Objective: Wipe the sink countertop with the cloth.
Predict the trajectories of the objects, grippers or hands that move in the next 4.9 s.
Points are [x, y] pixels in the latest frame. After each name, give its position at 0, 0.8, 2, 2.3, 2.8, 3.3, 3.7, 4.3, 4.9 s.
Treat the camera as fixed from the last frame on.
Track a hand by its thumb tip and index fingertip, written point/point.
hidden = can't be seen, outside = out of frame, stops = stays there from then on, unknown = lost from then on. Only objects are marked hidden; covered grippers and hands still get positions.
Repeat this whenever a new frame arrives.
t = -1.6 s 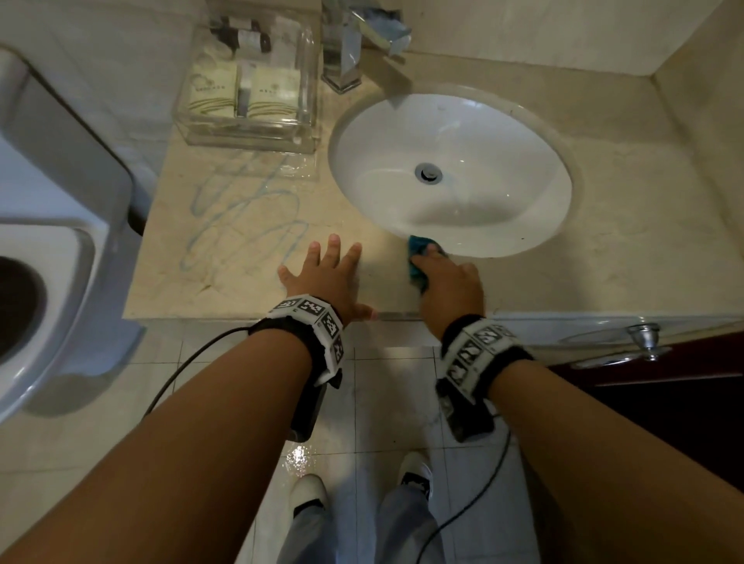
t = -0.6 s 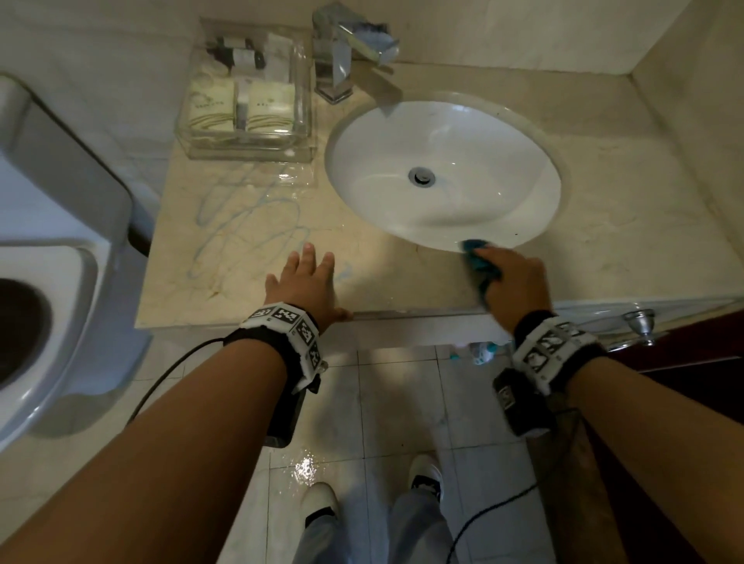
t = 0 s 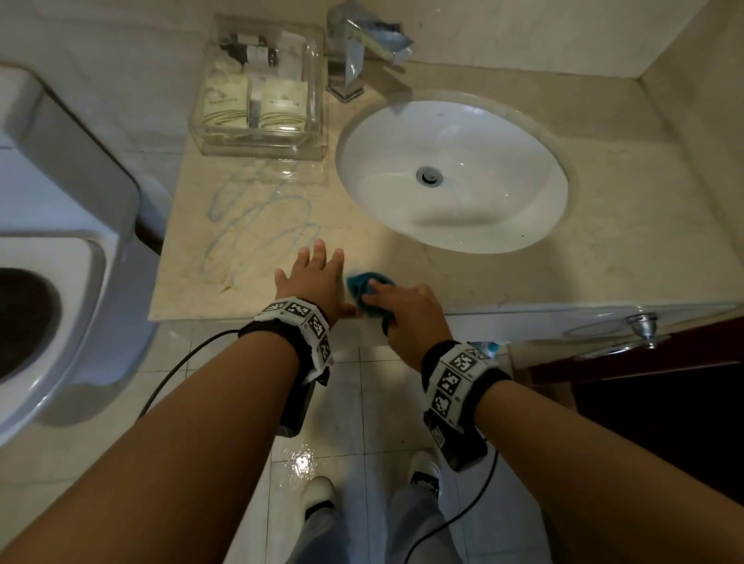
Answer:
teal cloth: [369, 292] [526, 205] [469, 104] [459, 110] [482, 85] [469, 136] [438, 148] [411, 163] [375, 252]
left hand: [363, 306]/[337, 244] [529, 203]/[491, 185] outside outside [427, 46]/[433, 35] [427, 134]/[410, 104] [405, 115]/[406, 129] [391, 138]/[402, 121] [377, 252]/[372, 233]
right hand: [388, 314]/[363, 292] [528, 189]/[539, 170] [528, 75]/[515, 18] [492, 23]/[486, 9] outside [506, 96]/[504, 64] [477, 110]/[469, 87] [425, 132]/[421, 136] [456, 272]/[451, 240]

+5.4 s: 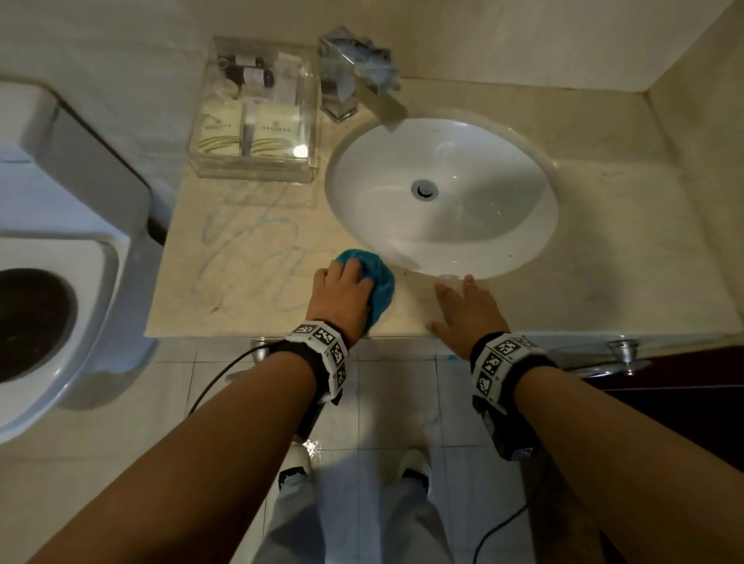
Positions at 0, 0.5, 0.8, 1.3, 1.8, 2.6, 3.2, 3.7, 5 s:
teal cloth: [370, 279] [391, 295] [394, 297] [373, 284] [294, 284] [310, 279] [275, 278] [224, 295] [192, 282]
left hand: [367, 306]/[369, 281] [398, 308]/[405, 276] [413, 306]/[412, 276] [386, 295]/[393, 271] [303, 297]/[306, 266] [326, 303]/[335, 269] [293, 293]/[296, 260] [236, 307]/[240, 273] [211, 295]/[215, 262]
right hand: [426, 320]/[440, 280] [426, 324]/[439, 280] [429, 325]/[439, 280] [429, 325]/[439, 280] [430, 325]/[439, 279] [349, 324]/[366, 269] [348, 324]/[365, 268] [317, 321]/[333, 271] [305, 319]/[326, 261]

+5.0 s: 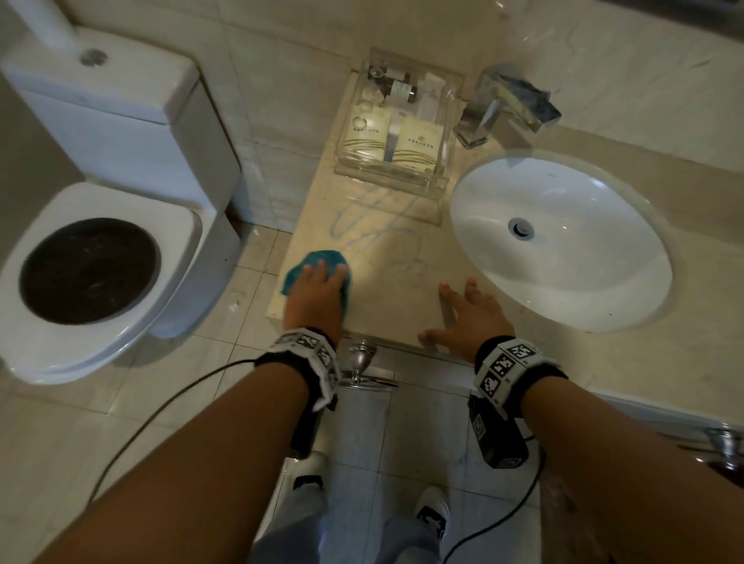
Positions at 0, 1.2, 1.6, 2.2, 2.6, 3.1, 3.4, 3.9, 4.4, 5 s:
teal cloth: [317, 272] [366, 241] [397, 270] [391, 278] [367, 231] [373, 217] [401, 246] [404, 239] [365, 219] [327, 205]
left hand: [334, 289]/[341, 258] [375, 265]/[389, 234] [398, 287]/[416, 258] [389, 293]/[407, 260] [377, 250]/[387, 219] [384, 234]/[395, 207] [403, 257]/[418, 229] [414, 266]/[429, 233] [377, 235]/[388, 210] [341, 227]/[347, 194]
right hand: [419, 334]/[444, 280] [433, 342]/[458, 276] [431, 340]/[458, 275] [419, 297]/[440, 243] [407, 307]/[433, 240] [410, 306]/[434, 236] [409, 304]/[434, 235] [411, 303]/[432, 235] [410, 304]/[433, 236] [396, 283]/[418, 220]

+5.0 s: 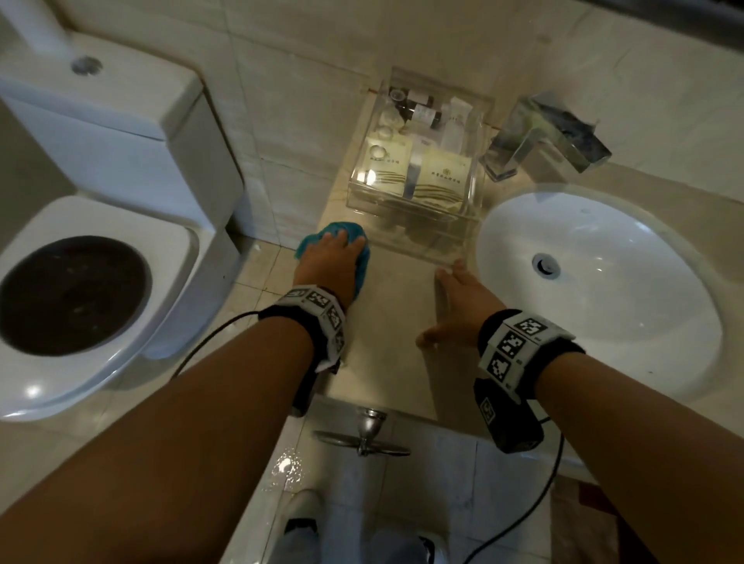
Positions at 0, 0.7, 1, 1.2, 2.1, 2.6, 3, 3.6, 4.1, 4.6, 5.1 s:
teal cloth: [337, 243] [400, 243] [404, 254] [430, 247] [395, 324] [437, 357] [313, 326] [365, 300] [445, 306] [465, 280] [447, 390]
left hand: [351, 269]/[359, 231] [412, 267]/[425, 231] [410, 267]/[423, 237] [443, 272]/[456, 243] [396, 344]/[416, 321] [438, 382]/[462, 356] [323, 349]/[337, 309] [373, 319]/[382, 287] [450, 330]/[466, 304] [472, 309]/[489, 290] [450, 417]/[474, 396]
right hand: [414, 340]/[440, 264] [416, 340]/[440, 263] [416, 340]/[439, 278] [414, 335]/[442, 269] [435, 373]/[460, 311] [454, 399]/[475, 330] [455, 404]/[479, 332] [468, 420]/[491, 340] [469, 417]/[487, 333] [477, 416]/[492, 340] [508, 378]/[506, 356]

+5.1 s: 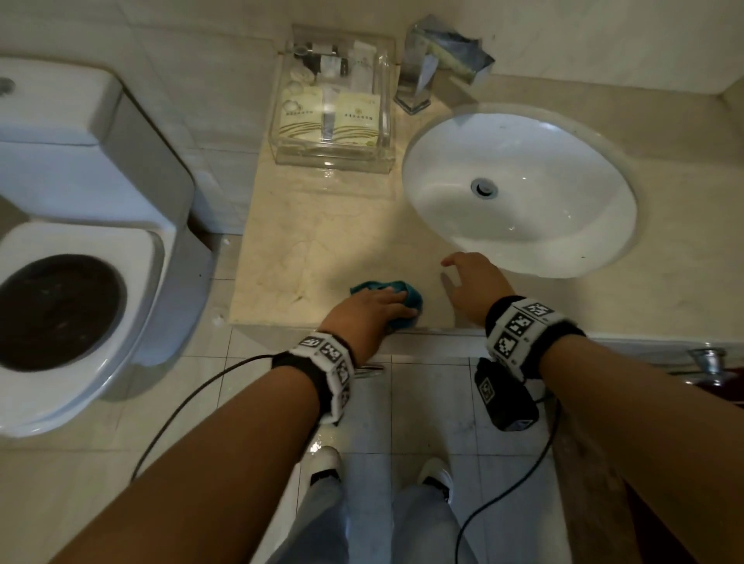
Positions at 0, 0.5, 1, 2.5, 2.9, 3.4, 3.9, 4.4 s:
teal cloth: [393, 299] [293, 257] [403, 311] [455, 59] [344, 59] [345, 71] [352, 64] [393, 91]
left hand: [398, 319]/[417, 299] [314, 276]/[324, 251] [389, 330]/[419, 309] [406, 27]/[416, 30] outside [271, 109]/[270, 107] [353, 31]/[341, 12] [340, 43]/[338, 55]
right hand: [444, 278]/[442, 262] [415, 305]/[424, 259] [435, 301]/[434, 268] [531, 34]/[506, 4] [353, 39]/outside [385, 4]/[378, 3] outside [382, 81]/[390, 44]

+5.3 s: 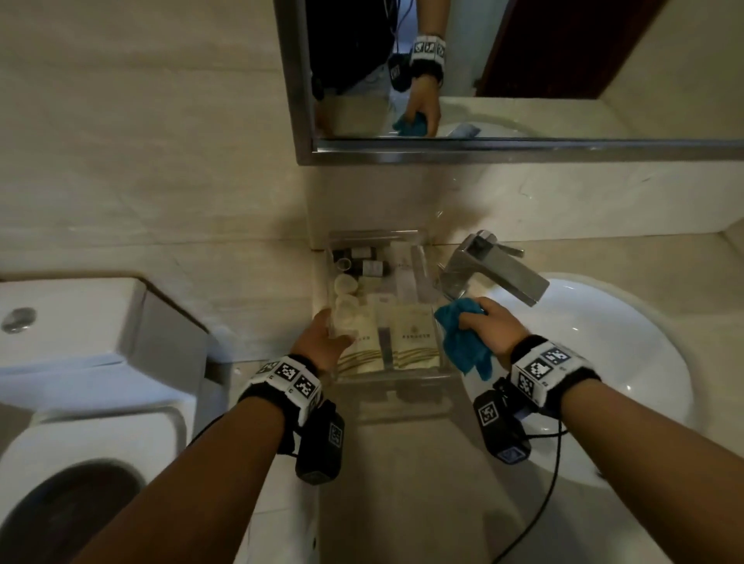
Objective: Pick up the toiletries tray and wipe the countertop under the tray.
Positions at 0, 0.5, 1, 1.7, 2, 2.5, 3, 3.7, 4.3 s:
teal cloth: [464, 335] [443, 320] [444, 320] [446, 322] [450, 328] [441, 324] [419, 306] [395, 349] [413, 337]
clear plastic toiletries tray: [384, 312] [384, 312] [386, 307] [388, 310] [386, 319] [370, 321] [322, 322] [262, 341] [252, 340]
left hand: [353, 334]/[333, 309] [359, 306]/[327, 287] [365, 310]/[334, 300] [369, 320]/[332, 295] [369, 319]/[327, 287] [354, 335]/[316, 281] [304, 342]/[248, 303] [250, 367]/[193, 341] [236, 364]/[182, 340]
right hand: [456, 321]/[457, 317] [436, 303]/[437, 292] [436, 304]/[438, 290] [438, 308]/[442, 312] [440, 316]/[446, 322] [429, 311]/[437, 317] [411, 296]/[411, 288] [406, 351]/[391, 320] [417, 346]/[409, 333]

